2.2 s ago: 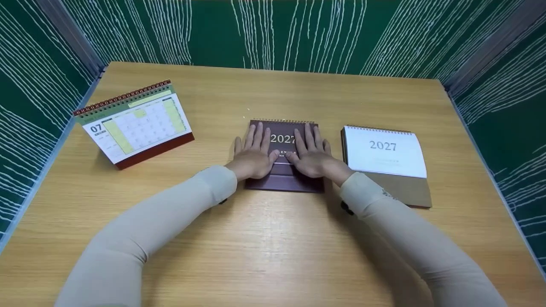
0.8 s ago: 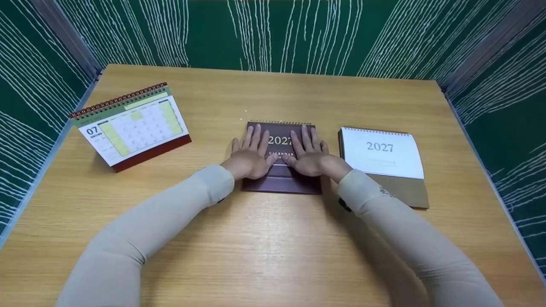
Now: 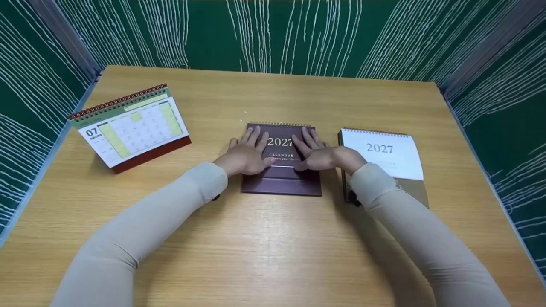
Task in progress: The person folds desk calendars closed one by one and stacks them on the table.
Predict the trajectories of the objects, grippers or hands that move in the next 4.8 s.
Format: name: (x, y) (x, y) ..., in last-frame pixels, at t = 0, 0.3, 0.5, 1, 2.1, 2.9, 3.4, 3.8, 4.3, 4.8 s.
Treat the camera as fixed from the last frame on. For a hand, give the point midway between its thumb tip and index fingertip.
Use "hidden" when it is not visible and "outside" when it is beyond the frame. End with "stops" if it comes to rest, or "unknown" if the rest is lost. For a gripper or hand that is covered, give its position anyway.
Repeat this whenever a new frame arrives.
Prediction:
dark brown 2027 desk calendar: (281, 159) (281, 160) (281, 159) (282, 158) (282, 158) (282, 158) (282, 158) (281, 156) (280, 151) (282, 142)
left hand: (282, 143) (277, 141) (271, 139) (251, 133) (251, 138) (256, 143) (258, 145) (258, 147) (255, 140) (257, 128)
right hand: (304, 148) (311, 142) (322, 132) (336, 132) (334, 140) (327, 142) (327, 144) (325, 146) (324, 138) (329, 128)

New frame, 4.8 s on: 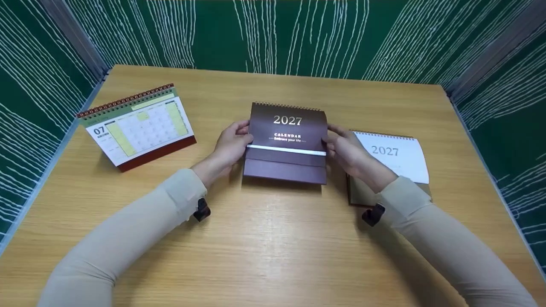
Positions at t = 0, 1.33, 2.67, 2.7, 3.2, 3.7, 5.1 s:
dark brown 2027 desk calendar: (287, 143) (334, 137) (393, 166) (393, 167) stops
left hand: (262, 128) (307, 121) (363, 147) stops
right hand: (334, 129) (382, 119) (436, 147) (436, 148) (434, 151) stops

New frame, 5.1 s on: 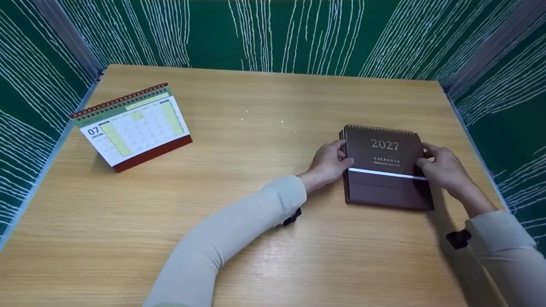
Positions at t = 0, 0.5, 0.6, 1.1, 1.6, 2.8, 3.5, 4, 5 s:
left hand: (359, 148) (347, 141) (340, 139) (294, 127) (237, 120) (120, 125) (99, 133) (102, 133) (109, 129)
right hand: (432, 148) (425, 134) (417, 134) (382, 127) (343, 120) (266, 105) (214, 100) (193, 98) (179, 92)

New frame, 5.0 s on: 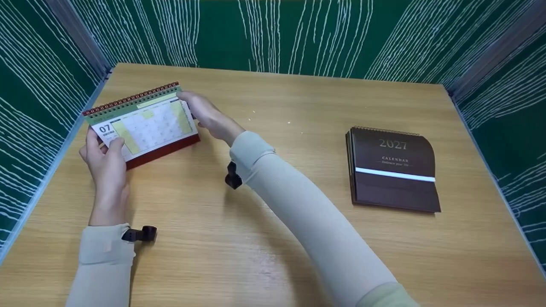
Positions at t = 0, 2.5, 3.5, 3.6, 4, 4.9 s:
left hand: (120, 126) (103, 127) (106, 129) (106, 129) (107, 125) (110, 126)
right hand: (189, 91) (188, 73) (194, 82) (194, 83) (195, 86) (195, 94)

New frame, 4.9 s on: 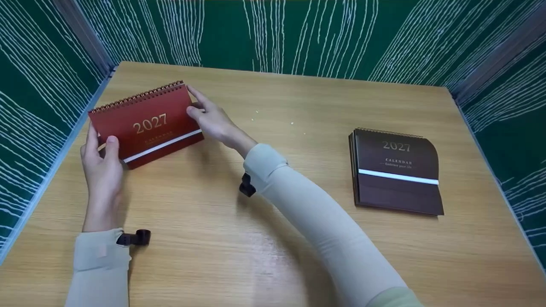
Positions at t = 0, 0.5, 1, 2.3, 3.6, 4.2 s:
red 2027 desk calendar: (151, 126) (154, 128) (162, 127) (275, 127) (293, 141) (292, 142)
left hand: (114, 124) (115, 125) (124, 117) (245, 103) (268, 114) (269, 116)
right hand: (199, 94) (201, 95) (212, 93) (329, 105) (344, 119) (341, 119)

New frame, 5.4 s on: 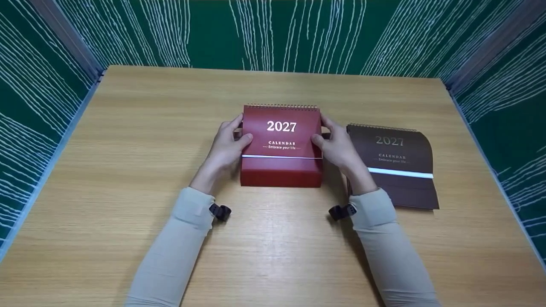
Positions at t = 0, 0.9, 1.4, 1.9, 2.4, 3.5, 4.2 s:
left hand: (257, 122) (259, 128) (259, 130) (260, 132) (261, 129) (280, 122) (285, 135)
right hand: (326, 120) (324, 127) (323, 131) (322, 133) (324, 130) (301, 123) (300, 135)

